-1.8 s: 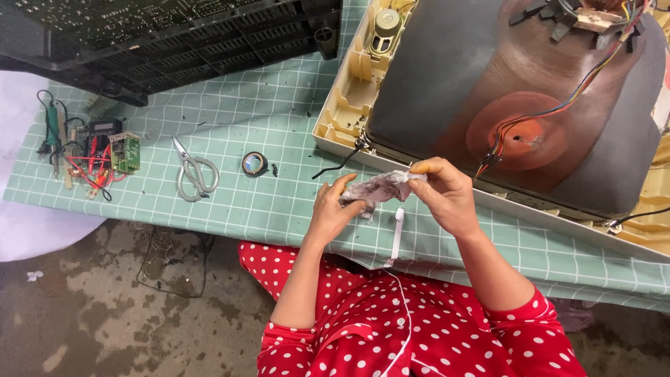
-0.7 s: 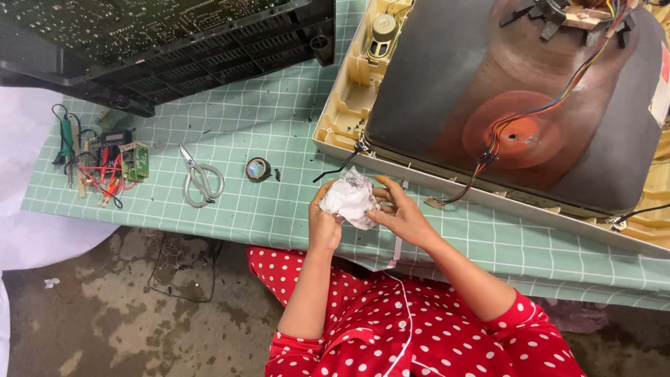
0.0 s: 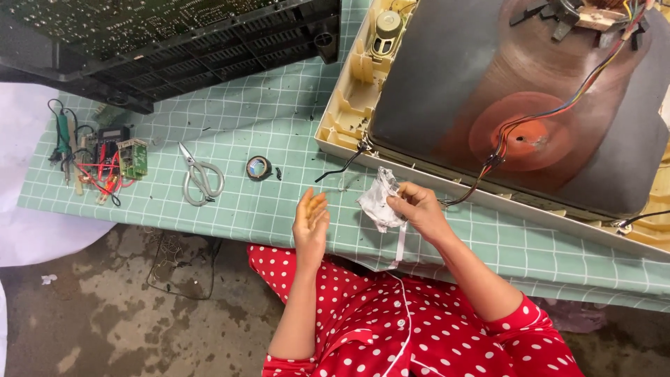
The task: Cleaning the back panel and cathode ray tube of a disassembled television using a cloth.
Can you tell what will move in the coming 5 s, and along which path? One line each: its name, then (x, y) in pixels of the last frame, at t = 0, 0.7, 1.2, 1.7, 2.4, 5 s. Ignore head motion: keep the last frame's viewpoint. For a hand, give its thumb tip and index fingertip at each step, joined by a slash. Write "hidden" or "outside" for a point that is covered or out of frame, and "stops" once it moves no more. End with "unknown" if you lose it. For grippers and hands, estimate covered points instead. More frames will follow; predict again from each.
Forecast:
crumpled white cleaning cloth: (381, 202) (370, 205) (373, 189) (433, 186) outside (664, 22)
left hand: (329, 216)/(312, 191) (366, 210)/(361, 191) (379, 204)/(355, 175) (400, 205)/(386, 173) (411, 153)/(392, 130) unknown
right hand: (386, 199)/(388, 197) (385, 202)/(397, 172) (378, 217)/(382, 190) (445, 199)/(450, 180) outside outside/(655, 22)

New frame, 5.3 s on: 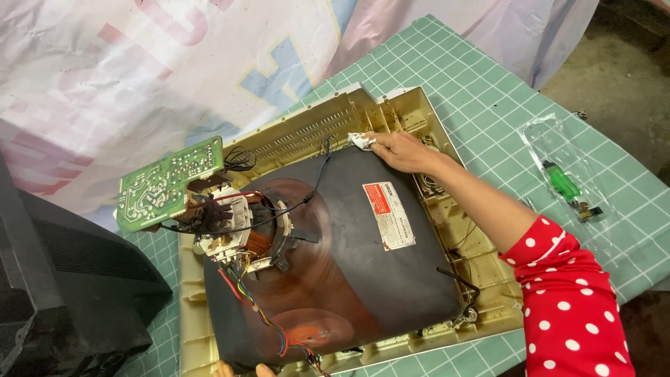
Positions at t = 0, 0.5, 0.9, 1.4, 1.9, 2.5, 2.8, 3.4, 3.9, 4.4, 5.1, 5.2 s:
crumpled white cleaning cloth: (361, 141) (400, 168) (378, 148) (398, 165) (391, 192) (400, 172) (418, 206) (429, 193) (473, 197) (384, 233) (393, 260) (396, 281)
right hand: (375, 150)/(362, 144) (411, 188)/(395, 174) (386, 161)/(374, 151) (404, 182)/(395, 165) (407, 211)/(388, 190) (409, 191)/(399, 170) (432, 230)/(418, 204) (438, 216)/(430, 210) (485, 214)/(478, 204) (395, 256)/(382, 240) (396, 278)/(391, 262) (395, 301)/(391, 285)

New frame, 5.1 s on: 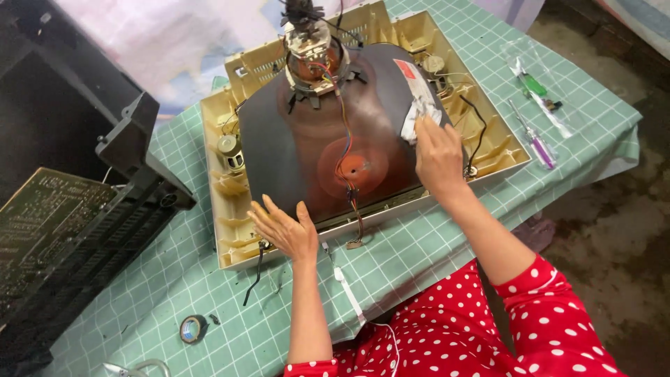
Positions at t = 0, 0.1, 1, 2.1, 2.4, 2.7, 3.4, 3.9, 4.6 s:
crumpled white cleaning cloth: (419, 119) (422, 134) (443, 130) (435, 166) (436, 167) (443, 145) (426, 149) (450, 143) (397, 130)
right hand: (419, 138)/(417, 121) (419, 155)/(418, 137) (439, 146)/(444, 131) (419, 188)/(430, 168) (413, 189)/(431, 169) (409, 168)/(441, 145) (392, 182)/(420, 150) (418, 167)/(448, 142) (376, 169)/(391, 131)

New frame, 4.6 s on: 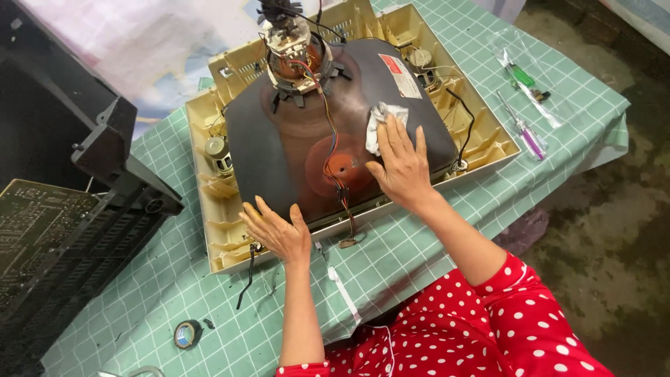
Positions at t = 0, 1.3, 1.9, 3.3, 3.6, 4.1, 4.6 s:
crumpled white cleaning cloth: (385, 125) (334, 114) (301, 135) (417, 155) (404, 114) (440, 139) (395, 178)
right hand: (365, 165)/(379, 127) (331, 144)/(326, 117) (311, 165)/(298, 144) (394, 189)/(408, 157) (387, 145)/(398, 113) (412, 169)/(436, 141) (375, 225)/(384, 185)

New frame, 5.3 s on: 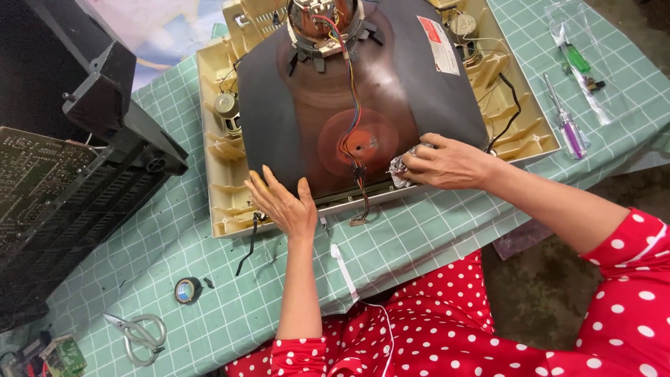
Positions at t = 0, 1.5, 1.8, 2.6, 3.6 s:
crumpled white cleaning cloth: (402, 170) (376, 176) (423, 159) (383, 201) outside
left hand: (303, 179)/(264, 168) (303, 178)/(263, 168) (304, 178)/(264, 169) (352, 242)/(368, 225) outside
right hand: (407, 177)/(408, 169) (379, 181)/(386, 178) (422, 159)/(428, 156) (391, 193)/(399, 186) (341, 244)/(332, 234)

